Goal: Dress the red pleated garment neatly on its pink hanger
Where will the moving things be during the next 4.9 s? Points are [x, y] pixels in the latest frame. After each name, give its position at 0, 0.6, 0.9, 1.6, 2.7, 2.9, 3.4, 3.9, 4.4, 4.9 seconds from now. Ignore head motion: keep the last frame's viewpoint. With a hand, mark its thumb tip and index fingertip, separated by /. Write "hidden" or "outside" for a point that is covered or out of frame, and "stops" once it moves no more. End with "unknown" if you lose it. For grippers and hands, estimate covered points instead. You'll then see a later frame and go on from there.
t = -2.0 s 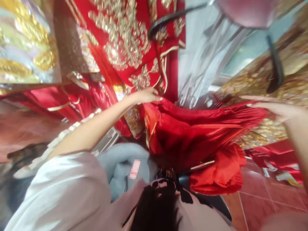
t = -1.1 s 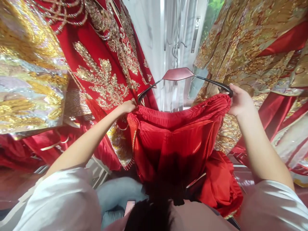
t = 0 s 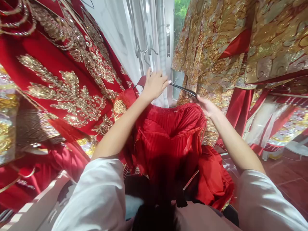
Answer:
red pleated garment with gold trim: [167, 141] [180, 127] [159, 133] [154, 132] [157, 131] [158, 130] [158, 127] [158, 121] [160, 123] [162, 124]
left hand: [172, 82]/[168, 81] [172, 79]/[168, 80] [170, 82]/[168, 79] [129, 92]/[124, 98] [132, 83]/[129, 94] [133, 92]/[128, 99] [130, 95]/[132, 94] [148, 141]/[150, 137] [162, 151]/[164, 150] [162, 160]/[163, 163]
right hand: [192, 100]/[191, 101] [204, 52]/[208, 58] [157, 109]/[157, 108] [187, 99]/[188, 102] [172, 80]/[179, 90] [176, 90]/[175, 90] [176, 113]/[174, 109] [161, 135]/[162, 137] [167, 152]/[167, 156] [162, 154]/[163, 158]

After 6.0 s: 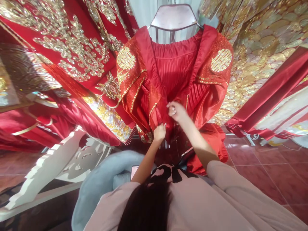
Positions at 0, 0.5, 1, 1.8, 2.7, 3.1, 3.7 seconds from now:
left hand: [164, 125]/[164, 127] [164, 130]/[163, 132] [160, 130]/[159, 131] [166, 110]/[169, 115] [164, 99]/[165, 105] [168, 102]/[163, 108] [171, 104]/[168, 109]
right hand: [168, 104]/[169, 106] [168, 92]/[165, 89] [169, 99]/[173, 104] [171, 100]/[170, 101] [172, 103]/[174, 103] [171, 96]/[173, 95] [170, 99]/[173, 96]

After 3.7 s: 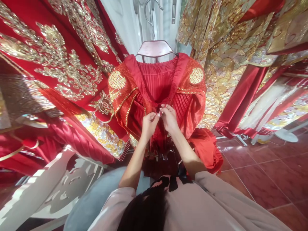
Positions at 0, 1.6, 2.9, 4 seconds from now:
left hand: [161, 114]/[158, 119] [140, 89]/[138, 91] [159, 75]/[155, 77] [145, 72]/[142, 76]
right hand: [160, 110]/[162, 107] [167, 85]/[163, 87] [156, 73]/[154, 76] [168, 69]/[169, 72]

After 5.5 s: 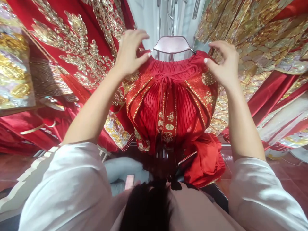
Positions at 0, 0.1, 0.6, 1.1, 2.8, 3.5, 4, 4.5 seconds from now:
red pleated garment with gold trim: [168, 103] [169, 100] [168, 94] [165, 93] [171, 106] [169, 103] stops
red embroidered jacket: [205, 162] [205, 162] [205, 162] hidden [90, 129] [98, 106] [104, 87] [134, 100]
left hand: [151, 59]/[149, 46] [148, 54]/[143, 58] [141, 79]/[133, 64] [183, 137]/[188, 134] [60, 105]/[43, 97] unknown
right hand: [201, 64]/[205, 54] [208, 63]/[209, 64] [211, 104]/[209, 104] unknown

